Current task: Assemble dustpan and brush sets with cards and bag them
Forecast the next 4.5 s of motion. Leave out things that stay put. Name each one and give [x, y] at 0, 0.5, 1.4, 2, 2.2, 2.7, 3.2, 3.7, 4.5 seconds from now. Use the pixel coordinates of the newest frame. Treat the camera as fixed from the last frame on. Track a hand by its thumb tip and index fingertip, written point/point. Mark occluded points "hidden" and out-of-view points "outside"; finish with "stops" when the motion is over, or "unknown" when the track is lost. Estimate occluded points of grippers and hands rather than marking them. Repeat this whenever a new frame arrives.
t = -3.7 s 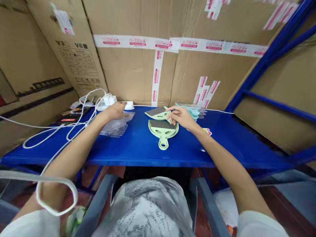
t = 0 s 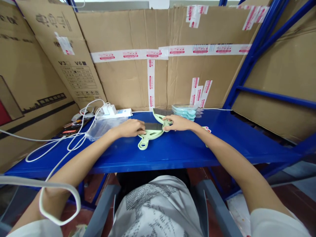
green hand brush: [162, 117] [161, 122] [160, 115] [165, 110] [163, 102] [157, 102] [161, 103] [165, 107] [167, 105]
green hand brush: [151, 132] [148, 128] [148, 125] [141, 110] [143, 100] [155, 102] [159, 102] [163, 105] [166, 103]
green dustpan: [150, 134] [147, 130] [147, 128] stops
left hand: [146, 132]/[142, 135] [148, 135]/[148, 130] [149, 137]/[146, 128] [139, 118]/[138, 115] [142, 111]/[140, 109] [153, 128]/[155, 113] [148, 117]/[151, 110] [150, 119]/[149, 109] [150, 118]/[153, 112]
right hand: [163, 129]/[162, 121] [165, 128]/[166, 127] [162, 130]/[167, 125] [164, 118]/[170, 117] [160, 116]/[166, 113] [155, 124]/[153, 116] [154, 123]/[152, 111] [153, 130]/[150, 122] [159, 122]/[153, 107]

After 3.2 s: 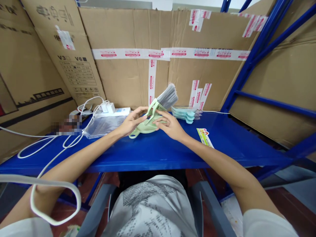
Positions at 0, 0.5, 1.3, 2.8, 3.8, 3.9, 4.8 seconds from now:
green hand brush: [162, 103] [165, 107] [168, 106] [167, 109] [160, 113] stops
green hand brush: [160, 103] [163, 105] [166, 104] [166, 109] [160, 114] [161, 114] [159, 114]
green dustpan: [145, 127] [145, 127] [145, 127] [145, 122] [141, 113] stops
green dustpan: hidden hidden hidden [147, 120] [142, 112] stops
left hand: [148, 117]/[152, 110] [150, 119]/[149, 109] [150, 118]/[153, 112] [144, 134]/[139, 135] [144, 124]/[142, 124] stops
right hand: [154, 123]/[152, 111] [153, 129]/[150, 122] [158, 122]/[153, 107] [166, 118]/[166, 117] [160, 119]/[162, 115] [161, 118]/[163, 115] [161, 119]/[161, 112]

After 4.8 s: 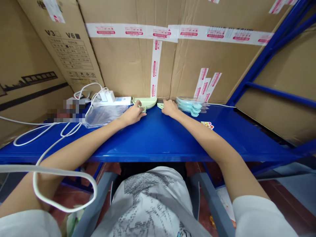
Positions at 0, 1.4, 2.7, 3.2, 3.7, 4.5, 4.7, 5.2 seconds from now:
bagged teal dustpan and brush sets: [190, 104] [190, 104] [189, 100] [193, 77] [167, 104] [173, 101] [173, 103] [170, 105]
yellow-green label card: hidden hidden hidden hidden [153, 110] [160, 109] [160, 111] [158, 113]
left hand: [145, 114]/[143, 114] [145, 113]/[143, 112] [141, 104]/[141, 105] [145, 107]/[144, 98] [154, 118]/[151, 94] [149, 110]/[151, 101] [152, 117]/[155, 99] [155, 122]/[150, 94]
right hand: [164, 110]/[164, 103] [162, 110]/[163, 105] [197, 96]/[199, 95] [210, 78]/[218, 80] [185, 93]/[191, 90] [191, 91]/[199, 89] [192, 91]/[198, 89] [189, 92]/[196, 91]

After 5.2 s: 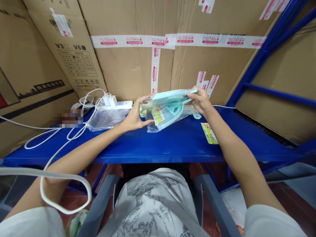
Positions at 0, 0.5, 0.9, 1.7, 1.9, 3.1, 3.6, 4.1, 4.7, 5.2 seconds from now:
bagged teal dustpan and brush sets: [169, 107] [168, 111] [169, 111] [168, 115] [169, 115] [170, 114] [172, 113] [172, 110] [171, 123] [168, 129]
yellow-green label card: [158, 115] [157, 119] [158, 119] [157, 122] [159, 122] [156, 126] [154, 125] [130, 102] [137, 100] [156, 117]
left hand: [155, 124]/[149, 98] [156, 130]/[152, 100] [157, 129]/[154, 99] [157, 133]/[153, 99] [156, 132]/[152, 98] [155, 137]/[151, 100] [155, 121]/[149, 98] [139, 99]/[137, 98] [141, 103]/[133, 106] [153, 120]/[154, 117]
right hand: [187, 94]/[194, 93] [184, 96]/[192, 94] [186, 96]/[193, 94] [183, 99]/[189, 95] [184, 98]/[189, 95] [186, 96]/[190, 94] [188, 94]/[193, 94] [190, 93]/[195, 92] [184, 112]/[184, 107] [175, 107]/[175, 103]

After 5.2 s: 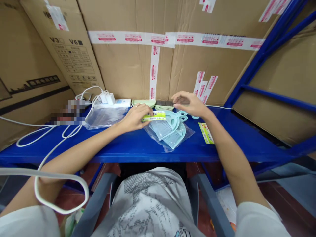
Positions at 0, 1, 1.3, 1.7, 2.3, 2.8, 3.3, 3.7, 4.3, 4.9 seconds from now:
yellow-green label card: [154, 117] [156, 108] [155, 109] [153, 116] [208, 131] stops
left hand: [151, 119]/[152, 116] [149, 115]/[151, 105] [149, 114]/[151, 105] [153, 119]/[156, 112] [148, 113]/[151, 105] [148, 113]/[151, 106] [147, 114]/[150, 107] [146, 120]/[152, 120] [153, 128]/[154, 125] [156, 129]/[158, 126]
right hand: [174, 106]/[173, 103] [164, 109]/[162, 103] [166, 108]/[164, 103] [160, 118]/[159, 117] [201, 128]/[212, 129] [203, 132]/[207, 127] [188, 125]/[181, 119] [180, 119]/[174, 115] [176, 116]/[183, 111] [177, 122]/[186, 124]

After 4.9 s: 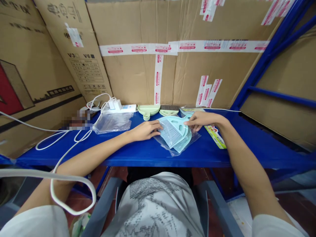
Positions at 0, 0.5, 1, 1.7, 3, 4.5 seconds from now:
bagged teal dustpan and brush sets: [175, 132] [173, 131] [171, 128] [172, 127] [173, 116] [163, 118]
left hand: [161, 134]/[162, 131] [160, 134]/[160, 131] [158, 134]/[161, 126] [158, 133]/[161, 126] [160, 123]/[153, 104] [158, 117]/[152, 110]
right hand: [181, 126]/[191, 129] [176, 124]/[186, 125] [177, 116]/[185, 120] [179, 111]/[182, 117] [171, 95]/[176, 99] [167, 108]/[172, 108]

